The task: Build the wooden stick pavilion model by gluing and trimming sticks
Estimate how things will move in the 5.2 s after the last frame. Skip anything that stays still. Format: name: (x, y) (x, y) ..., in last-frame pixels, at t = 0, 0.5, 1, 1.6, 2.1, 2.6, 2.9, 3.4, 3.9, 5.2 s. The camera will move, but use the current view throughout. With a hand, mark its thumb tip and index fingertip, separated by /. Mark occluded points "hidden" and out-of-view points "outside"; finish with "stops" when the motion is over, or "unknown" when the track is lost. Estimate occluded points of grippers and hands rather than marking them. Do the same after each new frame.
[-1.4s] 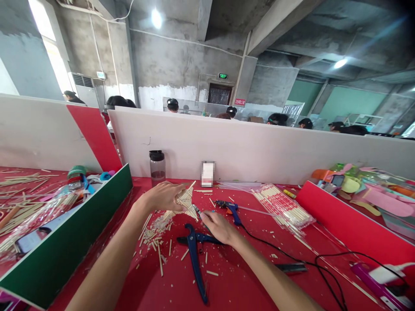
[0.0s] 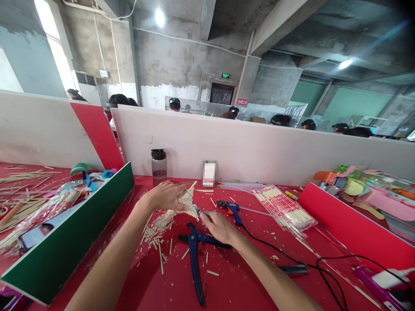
wooden stick pavilion model: (185, 202) (186, 201) (186, 199) (186, 200) (187, 199) (186, 198) stops
left hand: (188, 210)/(185, 193) (189, 210)/(186, 191) (189, 209)/(188, 188) (189, 209)/(188, 187) (189, 207)/(187, 188) (189, 205)/(187, 187) (187, 203)/(188, 182) (187, 202)/(186, 181) (188, 203)/(187, 184) (190, 203)/(186, 187)

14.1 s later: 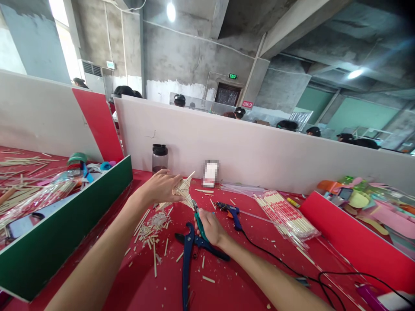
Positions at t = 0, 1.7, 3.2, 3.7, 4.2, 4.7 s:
green-handled cutting pliers: (198, 219) (206, 215) (202, 219) stops
right hand: (200, 207)/(195, 223) (209, 201)/(199, 217) (203, 206)/(197, 225) (203, 207)/(198, 225) (204, 208)/(198, 225) (204, 210)/(198, 227)

